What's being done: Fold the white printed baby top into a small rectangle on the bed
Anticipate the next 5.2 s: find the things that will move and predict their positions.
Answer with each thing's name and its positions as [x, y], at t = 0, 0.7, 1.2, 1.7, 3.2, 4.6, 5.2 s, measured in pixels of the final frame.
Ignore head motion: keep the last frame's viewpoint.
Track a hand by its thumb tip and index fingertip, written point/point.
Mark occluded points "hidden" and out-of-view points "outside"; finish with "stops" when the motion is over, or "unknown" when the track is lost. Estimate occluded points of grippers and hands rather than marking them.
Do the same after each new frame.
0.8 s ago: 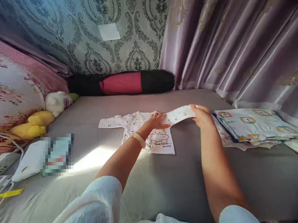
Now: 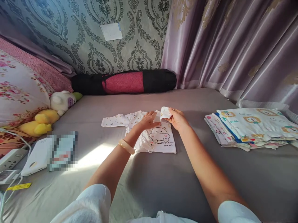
left hand: [160, 123]/[158, 114] [147, 128]/[146, 118] [147, 128]/[147, 120] [147, 129]/[146, 121] [107, 122]/[102, 120] [104, 118]/[100, 114] [119, 107]/[116, 106]
right hand: [169, 108]/[168, 109] [155, 117]/[151, 116] [149, 124]/[150, 118] [156, 122]/[159, 115] [133, 118]/[135, 112] [128, 121]/[130, 113] [145, 111]/[143, 110]

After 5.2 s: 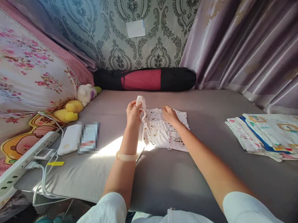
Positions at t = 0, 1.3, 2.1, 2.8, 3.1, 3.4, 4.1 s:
white printed baby top: [165, 129] [166, 129] [167, 128] [167, 130] [168, 130] [168, 130] [169, 121]
left hand: [141, 103]/[137, 102] [156, 119]/[156, 114] [162, 121]/[159, 115] [142, 134]/[140, 134] [148, 141]/[142, 134] [150, 144]/[148, 139] [150, 120]/[150, 118]
right hand: [164, 109]/[161, 107] [173, 118]/[173, 111] [165, 120]/[165, 115] [191, 133]/[190, 131] [190, 140]/[189, 136] [189, 146]/[187, 145] [197, 125]/[190, 119]

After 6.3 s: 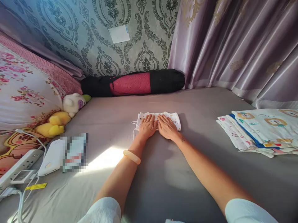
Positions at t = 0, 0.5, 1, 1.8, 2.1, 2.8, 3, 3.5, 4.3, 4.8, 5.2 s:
left hand: [156, 122]/[154, 116] [152, 119]/[148, 114] [146, 120]/[140, 115] [151, 120]/[147, 115] [151, 120]/[147, 115] [157, 121]/[155, 117] [156, 121]/[156, 116] [155, 121]/[157, 117] [139, 119]/[143, 116] [131, 116]/[132, 113] [129, 115]/[130, 113]
right hand: [158, 123]/[157, 117] [165, 121]/[167, 114] [171, 120]/[175, 114] [164, 121]/[168, 115] [164, 121]/[168, 115] [160, 122]/[161, 116] [160, 121]/[161, 115] [158, 123]/[157, 116] [151, 121]/[152, 116] [145, 120]/[146, 114] [145, 121]/[147, 115]

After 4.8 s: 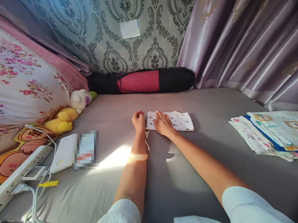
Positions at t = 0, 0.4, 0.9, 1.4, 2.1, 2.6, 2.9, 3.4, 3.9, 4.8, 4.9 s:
left hand: [141, 114]/[142, 111] [139, 114]/[140, 111] [137, 114]/[138, 111] [134, 113]/[134, 110] [137, 113]/[138, 111] [140, 113]/[141, 111] [143, 113]/[145, 111] [155, 114]/[158, 112] [165, 120]/[162, 115] [160, 118]/[159, 115] [157, 117]/[159, 116]
right hand: [155, 119]/[156, 113] [155, 120]/[157, 113] [147, 121]/[150, 114] [143, 120]/[146, 113] [152, 118]/[153, 112] [154, 117]/[154, 112] [164, 119]/[164, 113] [166, 119]/[166, 113] unknown

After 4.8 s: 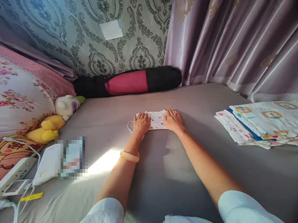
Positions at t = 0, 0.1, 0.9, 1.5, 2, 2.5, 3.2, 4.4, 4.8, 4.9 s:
white printed baby top: [157, 120] [158, 120] [157, 120] [158, 119] [159, 112] [160, 127] stops
left hand: [149, 117]/[148, 115] [146, 117]/[148, 116] [142, 118]/[142, 114] [141, 114]/[142, 112] [137, 111]/[141, 108] [137, 131]/[144, 131] [152, 126]/[152, 123] [155, 125]/[153, 119] [154, 124]/[152, 118] [153, 123]/[150, 117]
right hand: [165, 115]/[167, 111] [167, 114]/[166, 113] [170, 114]/[171, 111] [173, 112]/[172, 110] [182, 108]/[177, 105] [185, 128]/[178, 127] [169, 125]/[164, 120] [158, 127]/[155, 119] [159, 126]/[157, 118] [161, 126]/[159, 117]

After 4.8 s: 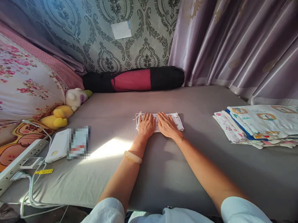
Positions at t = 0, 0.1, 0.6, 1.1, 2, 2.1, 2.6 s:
left hand: [154, 119]/[153, 114] [153, 118]/[151, 113] [153, 120]/[152, 115] [151, 120]/[149, 116] [148, 120]/[146, 116] [146, 121]/[145, 116] [140, 122]/[140, 119]
right hand: [159, 121]/[157, 114] [161, 121]/[159, 114] [160, 122]/[159, 116] [163, 121]/[164, 115] [167, 120]/[170, 114] [167, 119]/[170, 114] [172, 120]/[174, 114]

